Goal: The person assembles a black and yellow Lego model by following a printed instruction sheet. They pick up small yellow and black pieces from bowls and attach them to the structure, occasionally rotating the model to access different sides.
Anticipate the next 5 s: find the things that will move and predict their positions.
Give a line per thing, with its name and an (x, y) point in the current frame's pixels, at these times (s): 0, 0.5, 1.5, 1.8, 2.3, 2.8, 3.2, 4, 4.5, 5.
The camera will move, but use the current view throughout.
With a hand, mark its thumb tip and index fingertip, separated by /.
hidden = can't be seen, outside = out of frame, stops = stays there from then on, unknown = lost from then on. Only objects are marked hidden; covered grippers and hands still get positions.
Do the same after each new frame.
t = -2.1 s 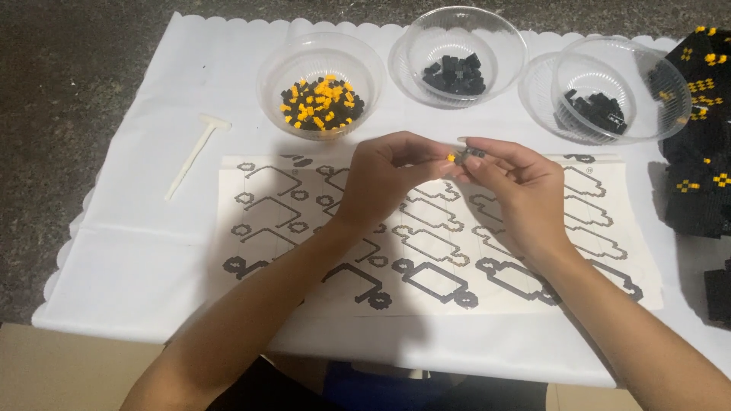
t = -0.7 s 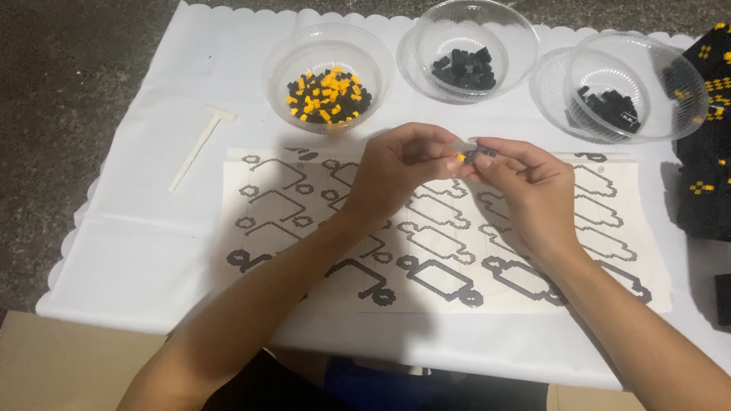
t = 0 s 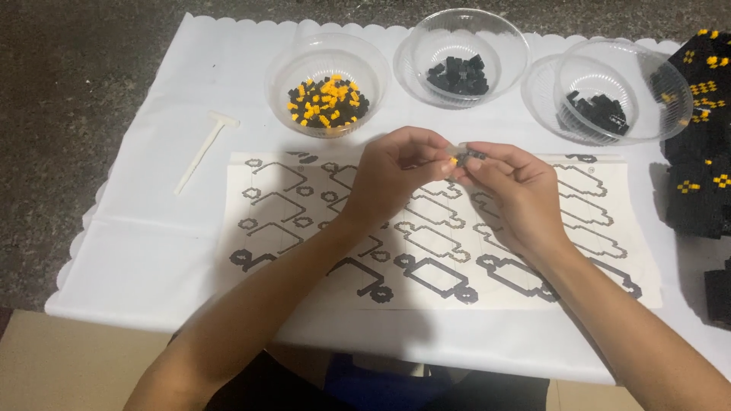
small white plastic hammer: (207, 146) (207, 146) (408, 186) (412, 195) (411, 198) (386, 190) (194, 164) (200, 171) stops
small black and yellow brick assembly: (465, 159) (427, 199) (430, 200) (435, 200) (434, 198) (431, 199) (431, 200) (430, 202) (427, 204) (445, 171)
left hand: (453, 164)/(447, 146) (199, 153)/(171, 127) (376, 224)/(392, 190) (374, 224)/(392, 193) (371, 235)/(394, 200) (356, 230)/(373, 196) (190, 180)/(193, 158) (260, 180)/(228, 145) (288, 75)/(311, 62) (317, 66)/(329, 63)
right hand: (471, 167)/(467, 150) (433, 202)/(425, 193) (442, 203)/(439, 184) (442, 201)/(440, 182) (441, 200)/(438, 181) (445, 206)/(436, 182) (443, 203)/(439, 185) (446, 203)/(433, 189) (442, 209)/(424, 197) (455, 187)/(443, 165)

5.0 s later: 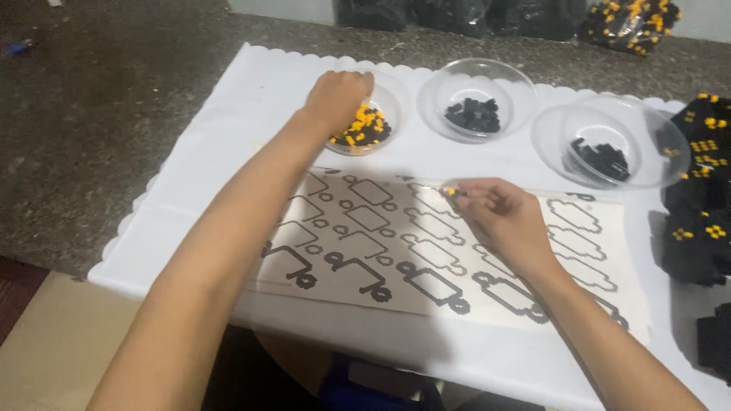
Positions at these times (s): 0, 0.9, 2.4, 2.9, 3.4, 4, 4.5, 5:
small white plastic hammer: (248, 166) (248, 166) (248, 166) (248, 166) (248, 166) (226, 158) (412, 218) (413, 220)
small black and yellow brick assembly: (453, 192) (467, 186) (463, 184) (462, 186) (445, 203) (433, 228) stops
left hand: (353, 94)/(363, 92) (456, 180)/(458, 175) (456, 187)/(456, 176) (460, 189)/(458, 180) (419, 183)/(423, 175) (210, 185)/(212, 167) (367, 239)/(387, 221) (369, 240)/(390, 221)
right hand: (461, 206)/(453, 187) (471, 197)/(468, 179) (470, 198)/(465, 182) (467, 200)/(466, 184) (448, 217)/(446, 194) (443, 227)/(429, 209) stops

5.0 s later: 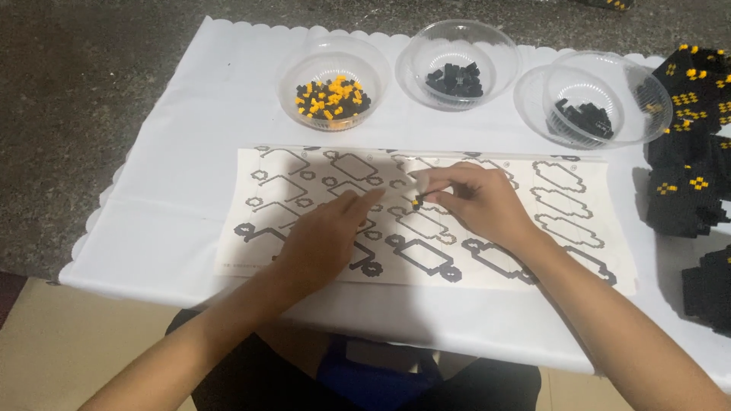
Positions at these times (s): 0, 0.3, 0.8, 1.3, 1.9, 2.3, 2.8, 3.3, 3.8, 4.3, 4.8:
small white plastic hammer: (400, 190) (398, 199) (402, 183) (405, 183) (412, 171) (418, 183) (404, 185) (403, 204) (236, 126) (244, 116) (244, 116)
left hand: (357, 215)/(377, 194) (355, 222)/(373, 200) (356, 212)/(382, 188) (357, 214)/(383, 185) (371, 208)/(395, 180) (374, 209)/(398, 183) (358, 221)/(381, 192) (359, 225)/(382, 202) (227, 135)/(231, 126) (260, 156)/(254, 132) (263, 157)/(262, 125)
right hand: (429, 200)/(417, 181) (430, 199)/(417, 178) (429, 201)/(418, 181) (428, 198)/(418, 178) (435, 201)/(426, 166) (431, 208)/(429, 161) (427, 209)/(423, 167) (425, 210)/(421, 171) (416, 221)/(412, 194) (417, 212)/(410, 198) (417, 209)/(409, 192)

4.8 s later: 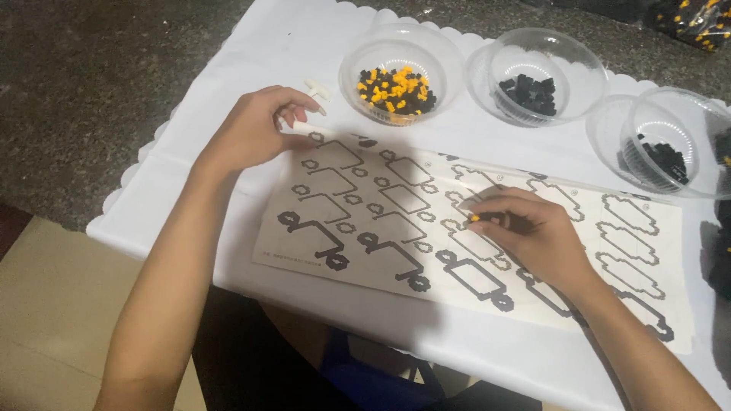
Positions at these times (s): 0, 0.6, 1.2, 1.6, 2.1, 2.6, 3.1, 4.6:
small black and yellow brick assembly: (481, 217) (478, 209) (480, 206) (480, 206) (480, 206) (484, 199) stops
left hand: (311, 143)/(317, 109) (311, 145)/(314, 110) (313, 145)/(315, 110) (313, 145)/(313, 110) (312, 145)/(314, 110) (376, 69)/(391, 73) (361, 73)/(390, 82) (386, 72)/(410, 73)
right hand: (470, 230)/(465, 210) (480, 221)/(471, 198) (491, 214)/(480, 191) (492, 220)/(483, 198) (494, 217)/(483, 199) (498, 203)/(477, 193) stops

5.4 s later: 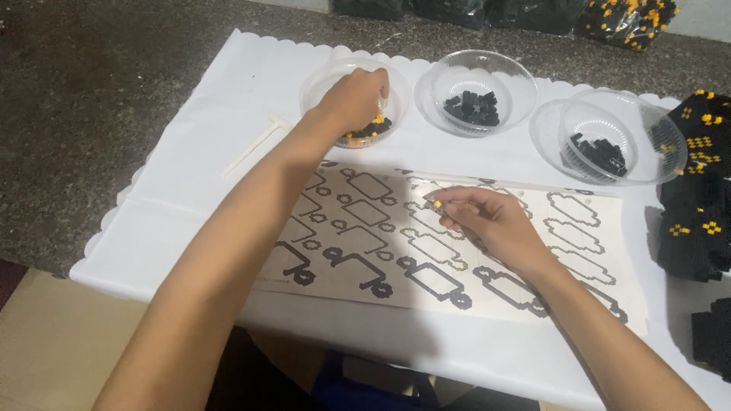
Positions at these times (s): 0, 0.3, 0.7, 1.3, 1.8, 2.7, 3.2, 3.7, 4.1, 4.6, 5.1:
small black and yellow brick assembly: (436, 204) (436, 204) (443, 194) (445, 193) (450, 193) (457, 204) (457, 195) (471, 184) (467, 181) (463, 195) (470, 178)
tiny yellow brick: hidden hidden hidden hidden (362, 102) hidden hidden (372, 80) hidden hidden hidden
left hand: (367, 102)/(381, 97) (366, 91)/(381, 100) (372, 98)/(369, 110) (362, 100)/(369, 113) (351, 97)/(364, 100) (465, 197)/(449, 180) (455, 195)/(446, 178) (359, 84)/(362, 75) (471, 196)/(474, 175) (471, 179)/(481, 163) (452, 153)/(451, 128)
right hand: (448, 207)/(432, 199) (447, 206)/(432, 198) (456, 199)/(438, 191) (457, 198)/(441, 189) (461, 196)/(447, 189) (465, 191)/(455, 202) (467, 188)/(452, 195) (475, 180)/(459, 182) (470, 181)/(471, 208) (482, 181)/(453, 188) (486, 185)/(474, 170)

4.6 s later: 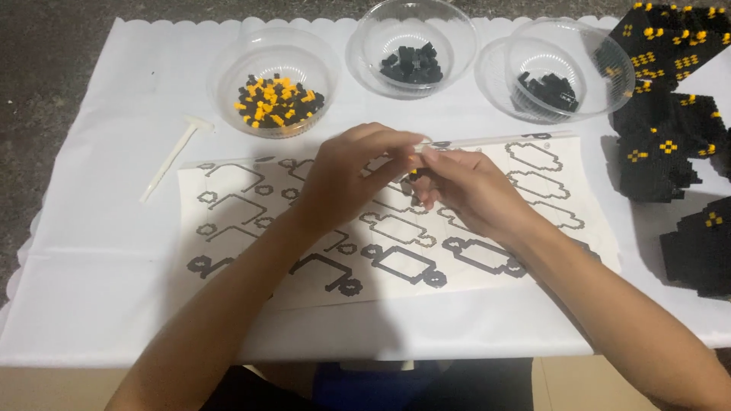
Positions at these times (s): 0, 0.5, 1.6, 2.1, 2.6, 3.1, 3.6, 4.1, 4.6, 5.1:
small black and yellow brick assembly: (411, 176) (417, 154) (417, 150) (419, 149) (418, 153) (417, 156) stops
tiny yellow brick: hidden hidden (394, 150) (389, 140) (398, 146) (408, 155) (407, 156) (404, 157) (404, 157) hidden
left hand: (414, 158)/(422, 138) (388, 132)/(382, 102) (402, 158)/(400, 142) (394, 146)/(391, 136) (399, 149)/(399, 138) (407, 160)/(404, 143) (405, 161)/(400, 145) (406, 160)/(399, 144) (403, 162)/(399, 144) (402, 165)/(398, 145)
right hand: (429, 155)/(401, 168) (434, 159)/(420, 143) (429, 161)/(422, 143) (434, 163)/(424, 146) (431, 169)/(422, 150) (427, 174)/(421, 152) (422, 172)/(417, 146) (419, 173)/(418, 141) (420, 173)/(418, 135) (419, 172)/(417, 133)

